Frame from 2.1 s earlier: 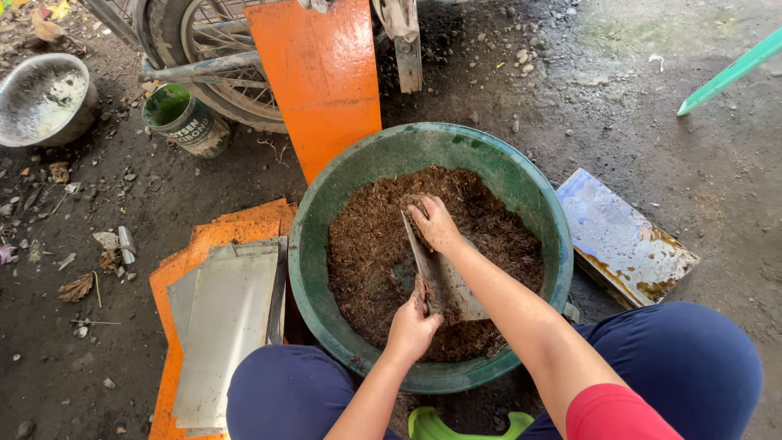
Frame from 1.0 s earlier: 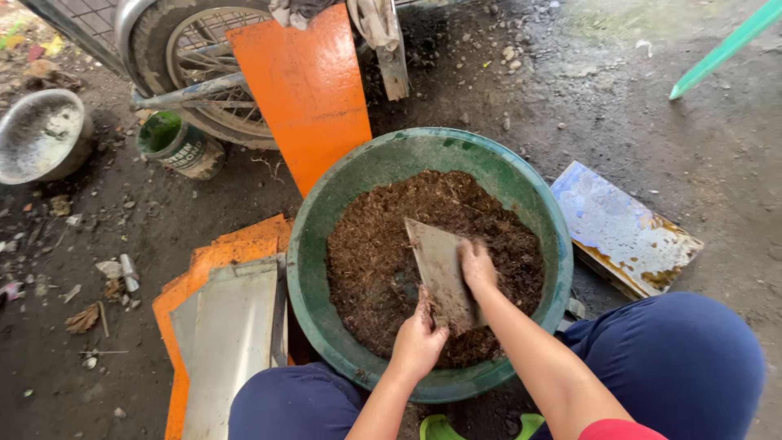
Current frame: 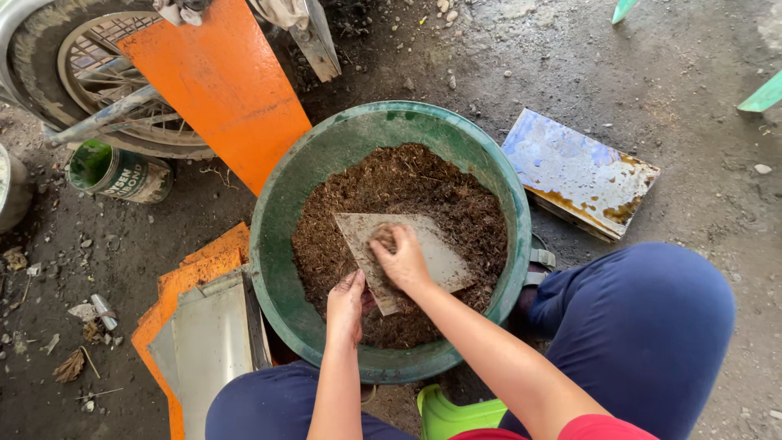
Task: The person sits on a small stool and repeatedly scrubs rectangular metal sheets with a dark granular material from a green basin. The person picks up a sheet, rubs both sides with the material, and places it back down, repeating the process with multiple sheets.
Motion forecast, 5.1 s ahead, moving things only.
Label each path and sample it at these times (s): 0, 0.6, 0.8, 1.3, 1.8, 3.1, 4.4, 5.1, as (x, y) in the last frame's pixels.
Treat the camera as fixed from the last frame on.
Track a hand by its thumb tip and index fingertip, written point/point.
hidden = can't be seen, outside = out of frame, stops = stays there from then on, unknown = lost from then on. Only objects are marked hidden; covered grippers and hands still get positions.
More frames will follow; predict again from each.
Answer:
rectangular grey metal sheet: (403, 260) (392, 261) (391, 260) (388, 263) (387, 264) (408, 246) (400, 284) (396, 284)
left hand: (359, 274)/(364, 274) (352, 277)/(359, 275) (347, 272)/(354, 273) (345, 278)/(351, 277) (349, 283)/(352, 285) (393, 299)/(385, 265) (385, 337)/(366, 302) (360, 307)/(340, 283)
right hand: (375, 245)/(388, 233) (407, 286)/(411, 275) (390, 292)/(393, 282) (414, 279)/(420, 270) (423, 268)/(427, 265) (359, 255)/(359, 245) (362, 220)/(357, 213) (414, 212)/(423, 211)

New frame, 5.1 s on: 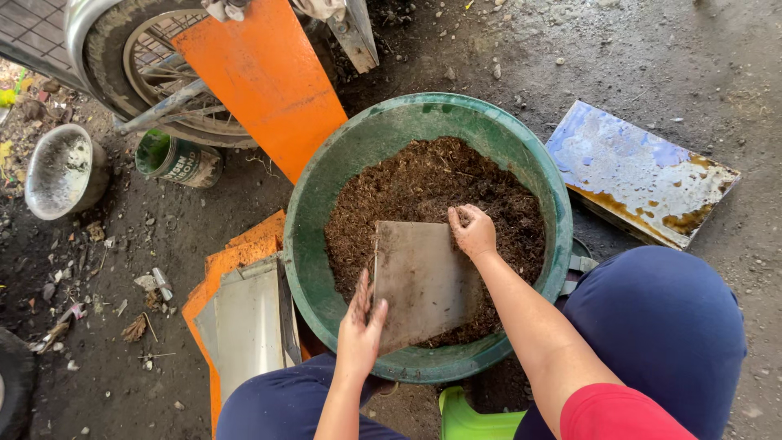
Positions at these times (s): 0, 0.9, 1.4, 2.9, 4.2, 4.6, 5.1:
rectangular grey metal sheet: (423, 281) (428, 305) (451, 288) (467, 238) (449, 217) (441, 255) (447, 244)
left hand: (383, 303)/(366, 277) (387, 312)/(376, 304) (414, 300)/(403, 286) (425, 258)/(394, 244) (428, 246)/(424, 233) (417, 248)/(412, 224) (409, 269)/(406, 240)
right hand: (447, 209)/(457, 207) (481, 210)/(489, 212) (494, 215)/(502, 220) (414, 153)/(419, 147) (457, 111)/(456, 113) (407, 193)/(410, 183) (401, 213)/(406, 179)

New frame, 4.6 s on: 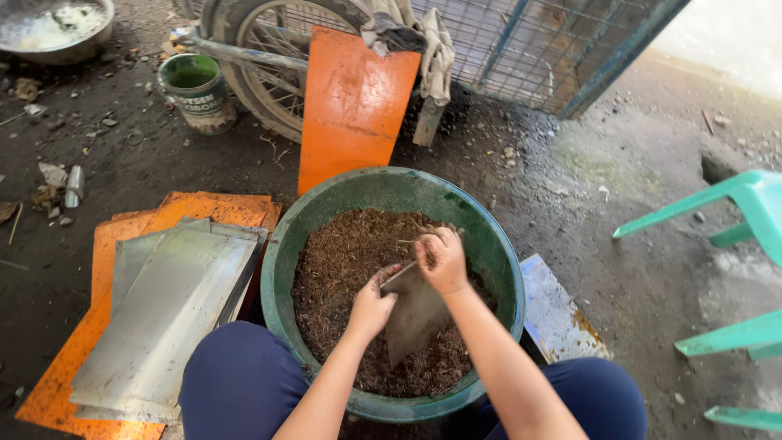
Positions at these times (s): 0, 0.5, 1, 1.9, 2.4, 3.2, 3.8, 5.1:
rectangular grey metal sheet: (415, 308) (417, 303) (405, 301) (417, 290) (401, 308) (393, 308) (365, 313) (390, 298)
left hand: (396, 293)/(399, 271) (376, 307)/(383, 282) (374, 318)/(381, 290) (372, 316)/(382, 285) (374, 327)/(386, 295) (358, 330)/(365, 303) (321, 335)/(320, 310) (333, 288)/(341, 280)
right hand: (419, 244)/(425, 239) (412, 256)/(423, 235) (434, 294)/(426, 299) (401, 268)/(421, 253) (446, 247)/(437, 252) (441, 280)/(442, 281) (402, 260)/(401, 264) (359, 289)/(368, 271)

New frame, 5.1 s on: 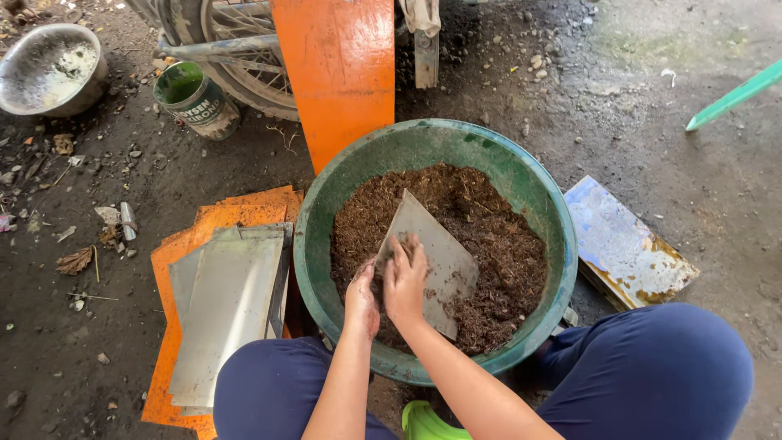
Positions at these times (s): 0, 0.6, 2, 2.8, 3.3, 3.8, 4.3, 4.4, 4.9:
rectangular grey metal sheet: (428, 262) (422, 264) (409, 281) (397, 271) (377, 284) (390, 292) (379, 305) (374, 298) (378, 289)
left hand: (368, 264)/(376, 253) (360, 268)/(369, 261) (355, 292)/(352, 281) (342, 281)/(337, 272) (330, 270)/(316, 261) (317, 268)/(317, 260) (332, 302)/(326, 295) (337, 308)/(319, 287) (357, 318)/(323, 275)
right hand: (392, 261)/(397, 241) (381, 266)/(388, 244) (470, 250)/(469, 264) (428, 230)/(425, 238) (434, 259)/(431, 267) (477, 262)/(452, 278) (462, 338)/(462, 283) (458, 338)/(462, 285) (455, 297)/(465, 263)

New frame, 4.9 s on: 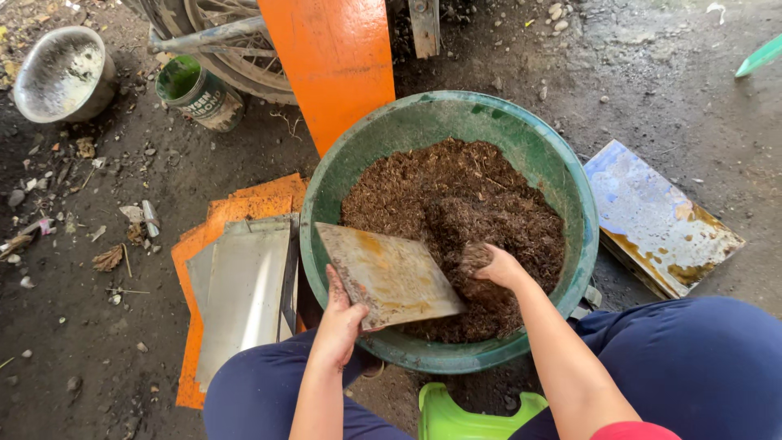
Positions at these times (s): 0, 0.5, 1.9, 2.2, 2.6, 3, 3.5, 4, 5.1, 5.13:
rectangular grey metal sheet: (386, 276) (390, 238) (402, 253) (401, 276) (395, 281) (378, 281) (373, 296) (382, 284) (350, 269) (342, 267)
left hand: (365, 307)/(331, 264) (351, 251)/(353, 235) (371, 250)/(369, 242) (382, 258)/(372, 243) (379, 272)/(358, 253) (354, 288)/(336, 267) (342, 302)/(322, 282) (322, 285)/(324, 269) (306, 279)/(290, 251) (292, 279)/(275, 251)
right hand: (470, 278)/(481, 241) (388, 264)/(405, 244) (381, 252)/(382, 230) (397, 210)/(398, 204) (379, 233)/(376, 207) (404, 250)/(404, 245) (414, 279)/(416, 260) (364, 249)/(366, 242) (415, 263)/(416, 250) (414, 259)/(415, 248)

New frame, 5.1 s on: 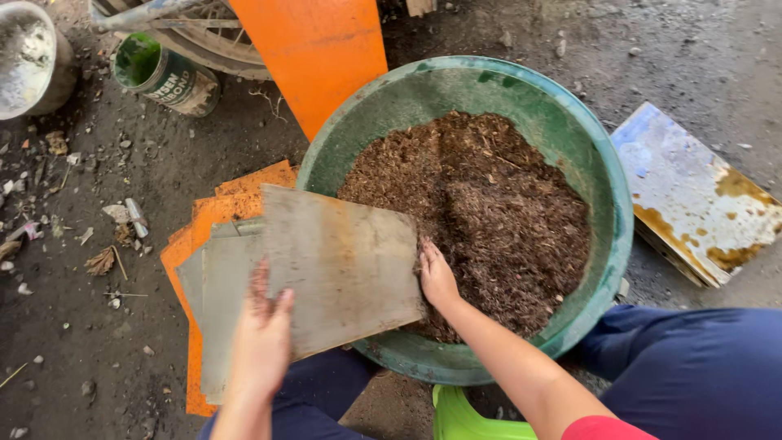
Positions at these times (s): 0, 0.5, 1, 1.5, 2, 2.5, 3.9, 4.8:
rectangular grey metal sheet: (341, 269) (273, 272) (329, 248) (439, 263) (448, 284) (460, 283) (453, 273) (454, 254)
left hand: (285, 296)/(263, 264) (205, 310)/(179, 275) (268, 271)/(245, 243) (401, 277)/(384, 254) (396, 308)/(383, 297) (409, 306)/(394, 295) (387, 287)/(390, 286) (361, 273)/(406, 244)
right hand: (419, 250)/(420, 236) (393, 269)/(397, 241) (457, 309)/(444, 286) (467, 249)/(475, 217) (486, 225)/(492, 206) (508, 227)/(515, 217) (405, 277)/(404, 261) (436, 275)/(435, 257)

